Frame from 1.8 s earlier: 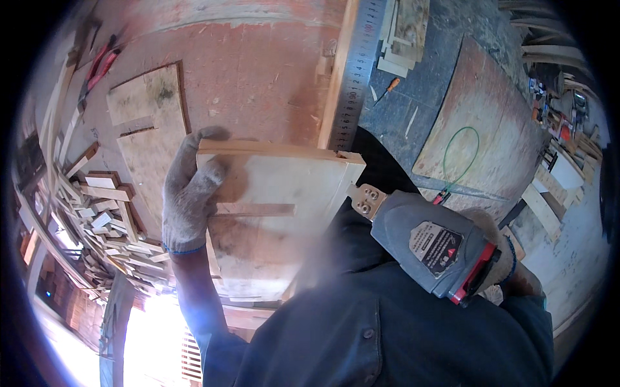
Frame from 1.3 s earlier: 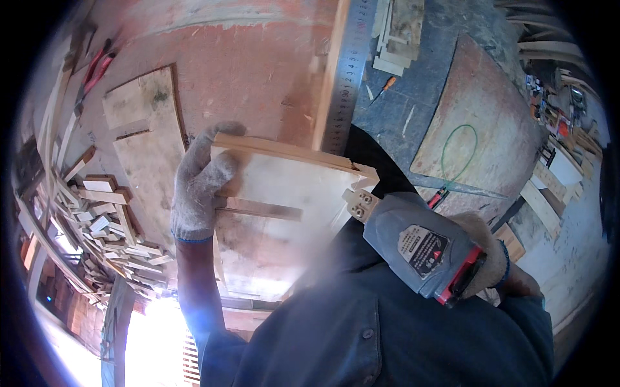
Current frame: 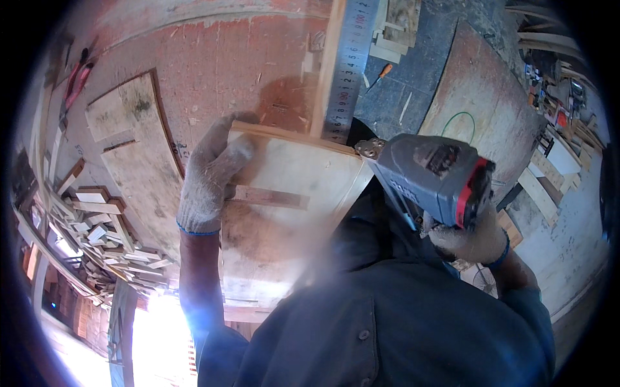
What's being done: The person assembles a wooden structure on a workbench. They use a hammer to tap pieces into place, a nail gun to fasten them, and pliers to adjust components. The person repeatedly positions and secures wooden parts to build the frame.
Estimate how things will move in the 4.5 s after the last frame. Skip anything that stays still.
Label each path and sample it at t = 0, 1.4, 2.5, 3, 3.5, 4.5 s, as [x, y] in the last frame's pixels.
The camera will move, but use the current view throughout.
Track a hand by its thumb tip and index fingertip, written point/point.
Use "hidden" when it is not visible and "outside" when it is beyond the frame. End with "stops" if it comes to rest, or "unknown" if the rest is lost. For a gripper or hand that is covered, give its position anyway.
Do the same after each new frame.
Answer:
grey and red nail gun: [429, 180] [393, 231] [413, 223] [409, 226] [441, 164] [394, 229]
notched plywood panel: [281, 213] [273, 209] [261, 221] [266, 217] [273, 214] [273, 212]
left hand: [254, 136]/[248, 114] [255, 139]/[258, 117] [260, 141]/[262, 120] [264, 144]/[260, 122] [257, 140]/[256, 123] [255, 143]/[255, 124]
right hand: [427, 236]/[426, 203] [393, 280]/[388, 227] [400, 283]/[401, 230] [407, 278]/[400, 237] [428, 215]/[428, 192] [393, 276]/[391, 240]

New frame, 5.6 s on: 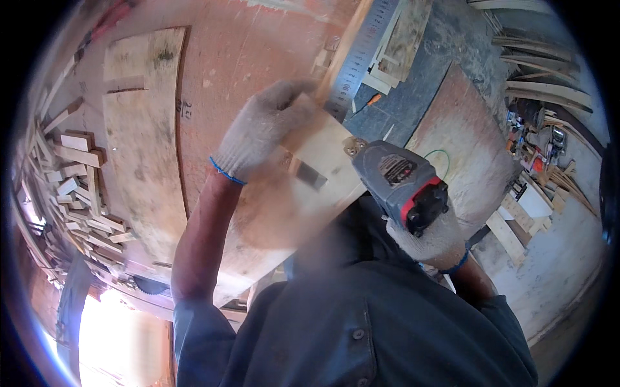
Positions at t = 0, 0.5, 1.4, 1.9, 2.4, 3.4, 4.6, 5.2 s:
grey and red nail gun: [397, 182] [397, 170] [433, 167] [422, 150] [409, 135] [421, 124] [424, 133] [429, 134]
notched plywood panel: [276, 208] [283, 206] [294, 217] [285, 217] [296, 202] [288, 198] stops
left hand: [310, 110]/[315, 87] [288, 111]/[282, 88] [292, 173]/[282, 158] [283, 171]/[275, 163] [232, 156]/[238, 155] [94, 135]/[88, 123] [57, 150]/[47, 158] [61, 191]/[72, 173]
right hand: [388, 234]/[390, 212] [387, 210]/[391, 192] [411, 206]/[417, 191] [411, 190]/[413, 168] [399, 174]/[407, 166] [426, 161]/[424, 146] [424, 168]/[424, 155] [426, 174]/[431, 159]

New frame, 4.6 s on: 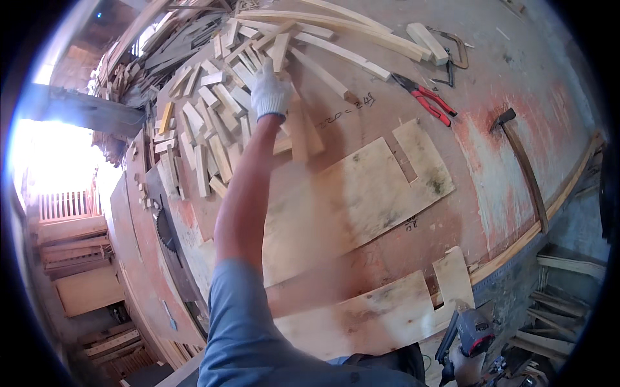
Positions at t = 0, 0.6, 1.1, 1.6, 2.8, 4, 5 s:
grey and red nail gun: [471, 332] [467, 335] [463, 337] [461, 340] stops
short wooden strip: hidden [307, 116] [383, 235] [390, 242] [418, 247] [427, 254] [443, 259]
left hand: [284, 76]/[268, 62] [268, 106]/[285, 114] [354, 198]/[366, 208] [364, 233]/[364, 226] [403, 233]/[409, 222] [422, 248]/[424, 233] [442, 258]/[442, 248]
right hand: [456, 350]/[462, 344] [448, 357]/[456, 349] [444, 355]/[453, 348] [442, 357]/[451, 350] [440, 357]/[449, 346] [440, 356]/[452, 344] [437, 359]/[446, 347]

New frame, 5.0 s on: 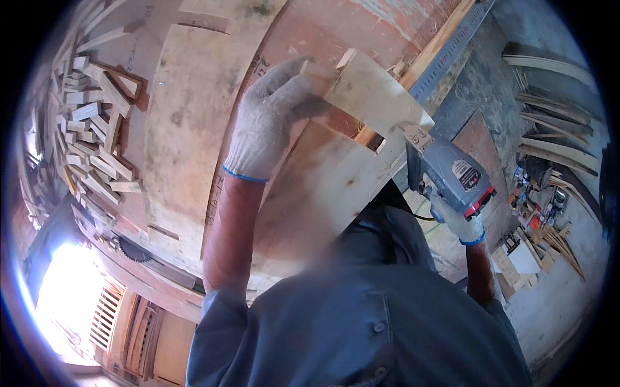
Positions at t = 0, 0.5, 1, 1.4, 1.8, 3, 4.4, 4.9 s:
notched plywood panel: [320, 186] [320, 186] [320, 186] [320, 186] [321, 183] [326, 190] [342, 184] [347, 186]
left hand: [307, 76]/[315, 67] [295, 73]/[303, 59] [316, 76]/[328, 68] [317, 79]/[327, 70] [331, 93]/[323, 68] [332, 95]/[326, 70] [335, 84]/[337, 68] [341, 83]/[338, 66]
right hand: [436, 206]/[439, 186] [433, 204]/[437, 185] [436, 205]/[438, 189] [436, 207]/[440, 189] [438, 211]/[443, 195] [431, 212]/[434, 206] [442, 205]/[446, 189] [443, 203]/[447, 186]

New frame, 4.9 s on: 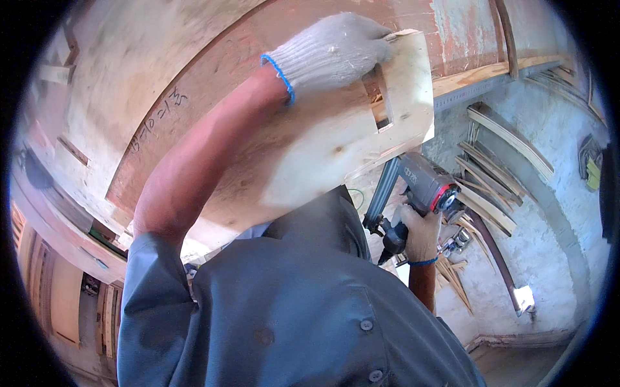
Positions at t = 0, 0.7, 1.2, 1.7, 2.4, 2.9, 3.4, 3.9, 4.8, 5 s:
grey and red nail gun: [422, 186] [451, 176] [454, 169] [441, 188] [413, 197] [467, 184] [456, 177] [464, 177] stops
notched plywood panel: [300, 155] [295, 158] [294, 155] [295, 155] [294, 156] [296, 155] [294, 155] [292, 159] [286, 163] [284, 154]
short wooden strip: hidden [383, 82] [382, 82] [381, 81] [383, 82] [385, 84] [384, 85] [389, 95] [391, 96] [384, 79]
left hand: [389, 56]/[384, 40] [390, 52]/[386, 42] [389, 52]/[385, 45] [387, 53]/[379, 47] [390, 53]/[386, 44] [387, 53]/[384, 45] [386, 52]/[378, 49] [392, 57]/[385, 52] [397, 57]/[386, 54] [386, 54]/[377, 58]
right hand: [402, 207]/[408, 192] [429, 209]/[430, 201] [432, 205]/[431, 203] [420, 226]/[445, 197] [407, 219]/[430, 183] [440, 212]/[441, 210] [433, 202]/[433, 201] [440, 206]/[439, 196] [439, 204]/[438, 199] [437, 206]/[437, 203]

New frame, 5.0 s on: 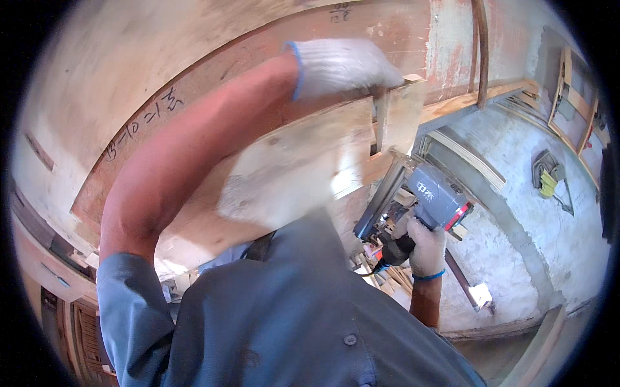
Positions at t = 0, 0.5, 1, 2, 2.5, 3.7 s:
grey and red nail gun: [433, 196] [428, 200] [426, 200] [427, 199] [426, 200] [465, 94]
notched plywood panel: [283, 174] [285, 171] [286, 170] [287, 168] [290, 166] [299, 174]
left hand: [389, 90]/[375, 90] [381, 91]/[388, 86] [385, 90]/[378, 93] [382, 91]/[388, 81] [391, 101]/[379, 90] [385, 94]/[372, 93]
right hand: [410, 222]/[410, 219] [406, 222]/[407, 212] [402, 224]/[405, 209] [403, 225]/[407, 208] [403, 224]/[407, 209] [466, 141]/[468, 138]

